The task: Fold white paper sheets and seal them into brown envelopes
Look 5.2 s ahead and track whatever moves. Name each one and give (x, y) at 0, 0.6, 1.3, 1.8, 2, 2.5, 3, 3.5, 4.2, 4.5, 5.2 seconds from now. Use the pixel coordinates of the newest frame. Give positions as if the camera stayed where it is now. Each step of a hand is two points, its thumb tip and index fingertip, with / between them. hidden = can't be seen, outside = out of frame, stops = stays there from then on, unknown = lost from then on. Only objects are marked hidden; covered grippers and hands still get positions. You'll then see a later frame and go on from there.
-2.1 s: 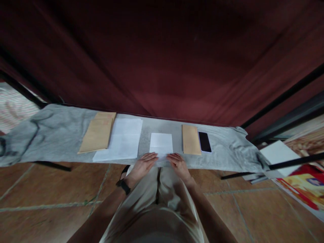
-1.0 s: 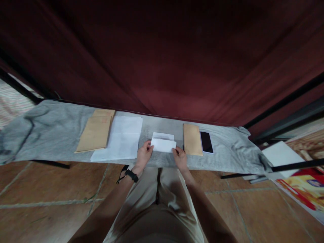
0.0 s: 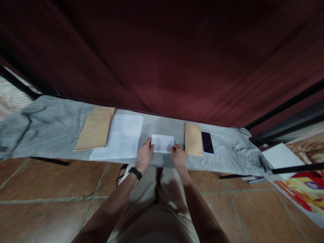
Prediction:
left hand: (152, 146)/(152, 142) (151, 145)/(152, 145) (151, 145)/(152, 143) (151, 144)/(152, 142) (151, 144)/(152, 142) (151, 144)/(151, 141) (160, 146)/(160, 139) (158, 147)/(160, 138) (157, 145)/(154, 137) (163, 146)/(162, 138) (160, 148)/(158, 138)
right hand: (174, 148)/(174, 149) (174, 147)/(174, 148) (174, 144)/(175, 145) (173, 143)/(175, 140) (169, 143)/(170, 139) (163, 148)/(165, 141) (164, 148)/(165, 141) (161, 144)/(162, 139) (167, 146)/(171, 139) stops

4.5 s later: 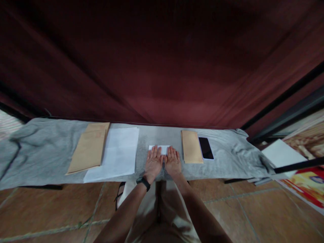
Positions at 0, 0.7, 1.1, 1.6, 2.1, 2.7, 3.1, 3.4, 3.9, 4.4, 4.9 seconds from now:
left hand: (161, 157)/(160, 148) (159, 159)/(156, 149) (159, 159)/(156, 150) (159, 159)/(156, 150) (162, 158)/(163, 150) (158, 160)/(161, 150) (156, 156)/(153, 148) (156, 156)/(153, 147) (154, 155)/(153, 148) (151, 152)/(150, 145) (151, 151)/(150, 146)
right hand: (166, 157)/(169, 149) (166, 157)/(169, 148) (166, 157)/(169, 148) (166, 157)/(169, 149) (166, 157)/(169, 149) (157, 155)/(158, 147) (164, 156)/(167, 147) (168, 156)/(172, 148) (158, 160)/(159, 151) (159, 160)/(163, 150) (159, 160)/(163, 151)

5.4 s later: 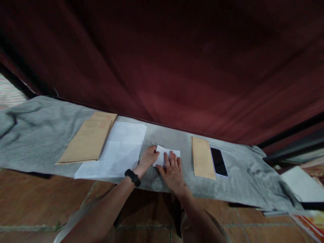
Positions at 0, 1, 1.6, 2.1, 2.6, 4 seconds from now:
left hand: (157, 153)/(158, 154) (170, 160)/(171, 151) (167, 165)/(173, 153) (162, 162)/(166, 152) (161, 157)/(161, 148) (163, 159)/(167, 153)
right hand: (159, 166)/(166, 154) (175, 162)/(179, 153) (166, 161)/(167, 151) (166, 162)/(169, 152) (170, 163)/(176, 152) (167, 167)/(169, 156)

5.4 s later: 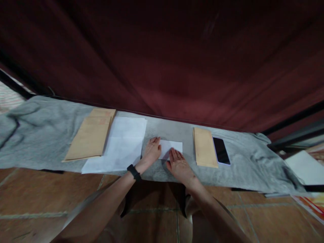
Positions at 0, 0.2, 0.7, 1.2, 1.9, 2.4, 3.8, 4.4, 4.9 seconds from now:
folded white paper sheet: (169, 151) (169, 150) (169, 148) (179, 139) (169, 150) stops
left hand: (159, 146)/(160, 138) (158, 145)/(159, 137) (161, 145)/(161, 136) (169, 145)/(167, 138) (157, 144)/(159, 132) (168, 149)/(169, 141) (164, 154)/(163, 143) (171, 164)/(173, 153) (171, 168)/(173, 157)
right hand: (168, 162)/(170, 152) (172, 161)/(169, 152) (173, 159)/(170, 149) (184, 144)/(179, 142) (181, 153)/(182, 156) (181, 152)/(184, 155) (174, 153)/(181, 145) (176, 154)/(182, 146) (175, 156)/(176, 147)

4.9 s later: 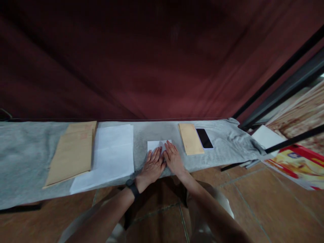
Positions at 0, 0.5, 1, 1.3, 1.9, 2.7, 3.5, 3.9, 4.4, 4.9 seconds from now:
left hand: (164, 164)/(165, 154) (161, 155)/(162, 145) (164, 154)/(166, 145) (165, 154)/(166, 146) (165, 154)/(165, 145) (157, 152)/(154, 143) (153, 152)/(150, 143) (155, 152)/(152, 142) (163, 156)/(163, 146) (163, 157)/(165, 147)
right hand: (166, 153)/(165, 145) (165, 152)/(165, 144) (167, 152)/(167, 143) (169, 152)/(169, 143) (169, 151)/(169, 143) (167, 152)/(170, 143) (163, 154)/(163, 144) (164, 153)/(166, 143) (172, 147)/(172, 143) (166, 148)/(166, 142)

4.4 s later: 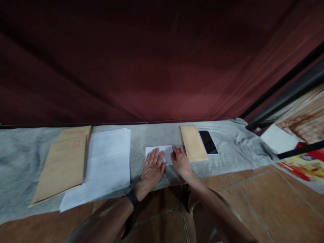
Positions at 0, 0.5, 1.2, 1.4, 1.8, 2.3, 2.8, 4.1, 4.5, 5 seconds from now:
left hand: (163, 164)/(163, 152) (163, 165)/(164, 153) (159, 163)/(161, 151) (158, 162)/(159, 151) (157, 162)/(154, 150) (161, 166)/(161, 154) (154, 165)/(150, 152) (162, 162)/(162, 152) (164, 162)/(160, 151) (167, 165)/(160, 150)
right hand: (173, 154)/(173, 148) (166, 155)/(166, 147) (159, 158)/(161, 149) (161, 159)/(163, 149) (163, 158)/(168, 147) (164, 159)/(168, 148) (169, 158)/(172, 147) (166, 158)/(168, 148) (168, 157)/(170, 147) (174, 154)/(174, 152)

